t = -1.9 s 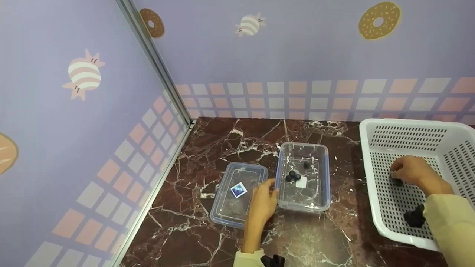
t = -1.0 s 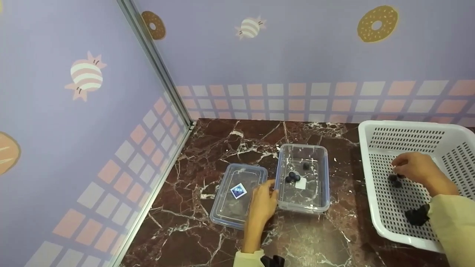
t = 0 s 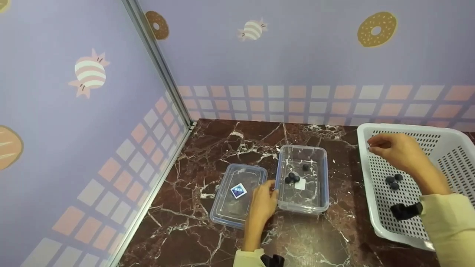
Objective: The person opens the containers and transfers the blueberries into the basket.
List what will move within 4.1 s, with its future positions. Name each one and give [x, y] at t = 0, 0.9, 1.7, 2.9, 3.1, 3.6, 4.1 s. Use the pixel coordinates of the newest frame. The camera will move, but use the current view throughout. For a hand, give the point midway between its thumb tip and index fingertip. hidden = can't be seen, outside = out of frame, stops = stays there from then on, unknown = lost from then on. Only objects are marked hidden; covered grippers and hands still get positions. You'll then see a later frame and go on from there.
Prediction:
blueberry: [297, 179] [297, 179] [297, 179] [295, 176] [296, 176] [299, 173] [312, 163]
right hand: [364, 145] [319, 149] [301, 163] [294, 173] [294, 172] [297, 167] [305, 161]

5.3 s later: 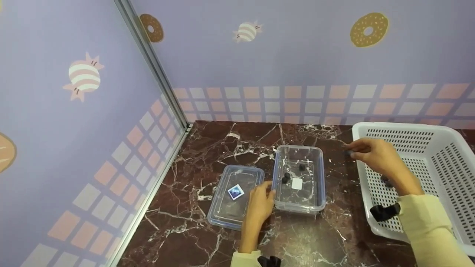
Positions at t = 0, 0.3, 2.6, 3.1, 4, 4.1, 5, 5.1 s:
blueberry: [349, 153] [363, 152] [398, 182] stops
right hand: [346, 149] [359, 147] [397, 163] [376, 149] [330, 145] [326, 146] [302, 153] [301, 154]

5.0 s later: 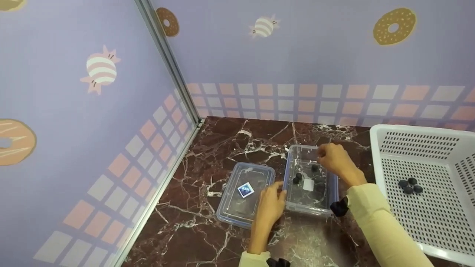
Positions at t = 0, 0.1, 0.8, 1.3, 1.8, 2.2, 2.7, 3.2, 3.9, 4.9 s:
blueberry: [315, 168] [315, 168] [315, 168] [313, 167] [312, 167] [311, 162] [317, 154] [330, 150] [365, 149] [398, 161]
right hand: [316, 153] [315, 155] [311, 158] [311, 163] [309, 163] [308, 156] [314, 150] [325, 145] [358, 143] [393, 154]

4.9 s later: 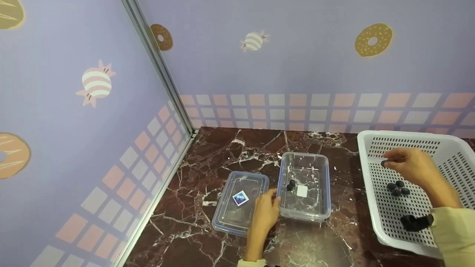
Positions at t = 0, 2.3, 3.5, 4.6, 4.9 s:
blueberry: [384, 164] [415, 192] stops

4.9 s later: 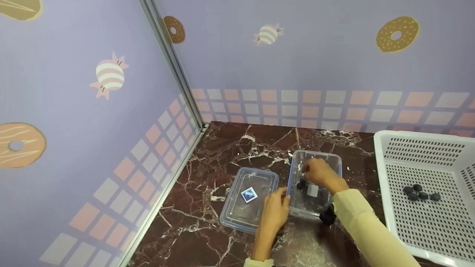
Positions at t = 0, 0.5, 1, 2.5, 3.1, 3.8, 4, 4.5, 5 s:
blueberry: [303, 182] [303, 182] [302, 180] [347, 163] [404, 169] [408, 186] [407, 190] [401, 195] [401, 199]
right hand: [303, 171] [300, 174] [300, 175] [342, 158] [398, 165] [404, 181] [403, 185] [397, 191] [396, 190]

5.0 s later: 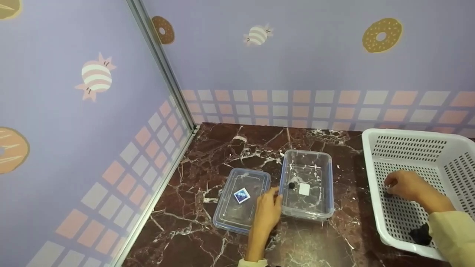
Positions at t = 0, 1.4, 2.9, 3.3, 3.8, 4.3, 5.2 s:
blueberry: [292, 185] [292, 185] [292, 185] [292, 186] [293, 184] [299, 176] [349, 166]
right hand: [384, 186] [349, 155] [292, 176] [289, 179] [290, 178] [296, 170] [340, 159]

